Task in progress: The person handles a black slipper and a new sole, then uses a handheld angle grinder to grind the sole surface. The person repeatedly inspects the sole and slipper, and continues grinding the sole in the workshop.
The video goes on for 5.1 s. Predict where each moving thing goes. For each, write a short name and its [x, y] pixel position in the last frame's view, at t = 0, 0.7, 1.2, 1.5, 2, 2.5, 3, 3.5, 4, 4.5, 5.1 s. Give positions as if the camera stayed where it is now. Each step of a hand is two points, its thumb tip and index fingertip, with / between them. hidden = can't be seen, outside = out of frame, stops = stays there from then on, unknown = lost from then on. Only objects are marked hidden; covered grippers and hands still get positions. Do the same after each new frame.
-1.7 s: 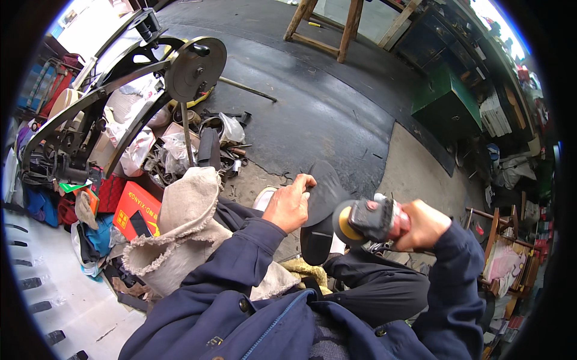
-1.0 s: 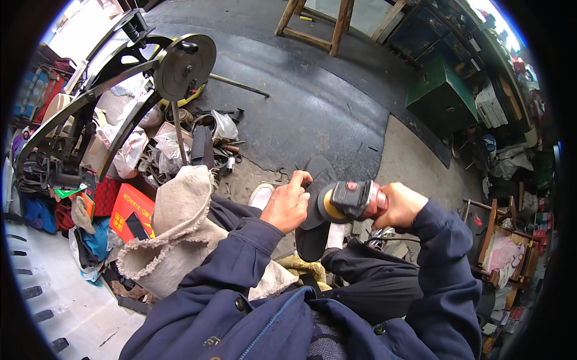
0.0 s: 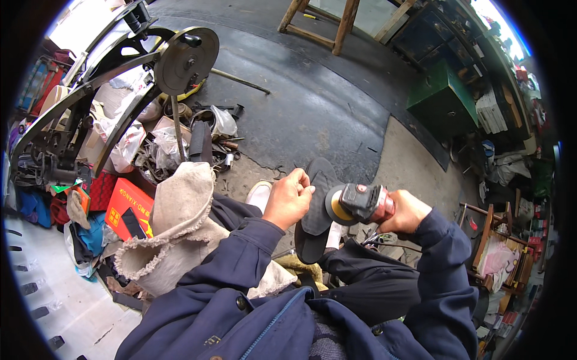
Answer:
red and grey angle grinder: [362, 202] [360, 187] [364, 212] [357, 192] [361, 197] [369, 214] [361, 197] [378, 204] [356, 192] [359, 196] [365, 213]
black rubber half-sole piece: [317, 205] [319, 209] [316, 209] [317, 208] [318, 209] [318, 208] [318, 210] [319, 191] [318, 184] [319, 188] [321, 193]
left hand: [312, 189]/[306, 189] [306, 196]/[307, 178] [306, 194]/[308, 177] [306, 195]/[307, 178] [306, 196]/[305, 177] [305, 197]/[305, 179] [308, 195]/[307, 180] [306, 176]/[299, 160] [305, 168]/[302, 168] [308, 168]/[305, 169] [309, 170]/[305, 170]
right hand: [381, 230]/[385, 217] [377, 217]/[379, 205] [381, 241]/[383, 225] [373, 222]/[377, 211] [373, 230]/[372, 217] [380, 244]/[380, 231] [380, 226]/[382, 215] [392, 236]/[396, 221] [378, 222]/[380, 206] [386, 227]/[388, 209] [387, 240]/[391, 224]

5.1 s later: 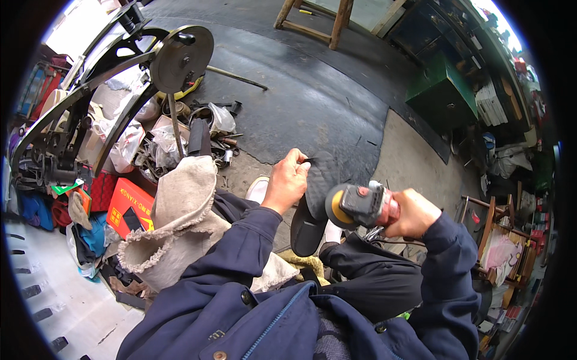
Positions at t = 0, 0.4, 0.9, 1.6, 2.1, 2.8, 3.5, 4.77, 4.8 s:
red and grey angle grinder: [364, 205] [356, 213] [356, 185] [357, 178] [381, 215] [361, 194] [371, 205] [378, 206] [376, 206]
black rubber half-sole piece: [320, 186] [322, 185] [317, 188] [313, 179] [316, 174] [310, 178] [313, 179] [318, 180] [318, 180]
left hand: [307, 163]/[304, 164] [308, 164]/[305, 165] [306, 163]/[303, 163] [299, 158]/[296, 159] [301, 165]/[294, 153] [300, 172]/[296, 163] [299, 172]/[294, 161] [311, 182]/[312, 165] [310, 181]/[310, 166]
right hand: [388, 232]/[391, 216] [381, 238]/[381, 221] [375, 215]/[376, 204] [375, 210]/[378, 196] [392, 246]/[393, 227] [381, 223]/[384, 205] [386, 234]/[389, 217] [388, 240]/[389, 221] [389, 240]/[389, 220]

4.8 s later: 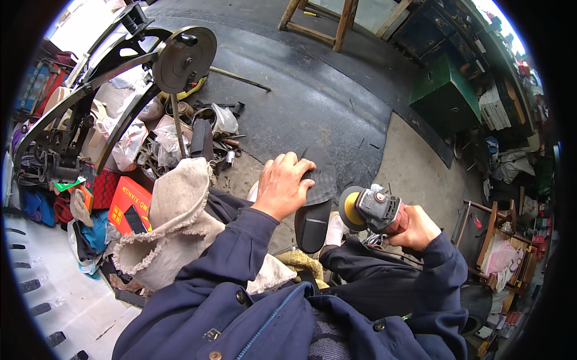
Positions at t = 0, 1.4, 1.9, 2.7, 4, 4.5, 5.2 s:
red and grey angle grinder: [377, 210] [389, 207] [410, 184] [409, 184] [391, 196] [362, 174] [365, 181]
black rubber half-sole piece: [318, 183] [310, 187] [217, 160] [167, 165] [166, 159] stops
black slipper: [313, 212] [313, 212] [313, 212] [313, 212] [310, 201] [292, 192] [298, 192]
left hand: [310, 184]/[311, 168] [303, 175]/[298, 167] [212, 170]/[208, 164] [163, 174]/[157, 173] [301, 151]/[329, 158] [306, 156]/[334, 161] [308, 158]/[335, 163]
right hand: [389, 244]/[390, 224] [392, 238]/[393, 221] [399, 202]/[397, 189] [403, 198]/[398, 186] [381, 230]/[384, 208] [372, 207]/[373, 191] [379, 210]/[385, 198]

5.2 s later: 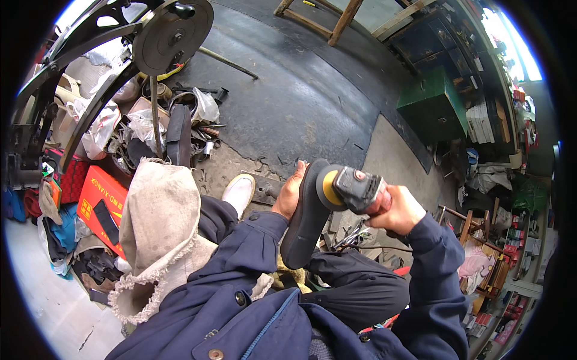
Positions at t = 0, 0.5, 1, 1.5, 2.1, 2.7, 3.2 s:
red and grey angle grinder: [358, 190] [352, 211] [351, 221] [348, 224] [351, 226] [354, 228] [356, 232]
right hand: [371, 222]/[376, 209] [368, 239]/[375, 221] [370, 244]/[374, 226] [368, 248]/[370, 230] [369, 249]/[368, 227] [373, 252]/[369, 228] [380, 255]/[374, 228]

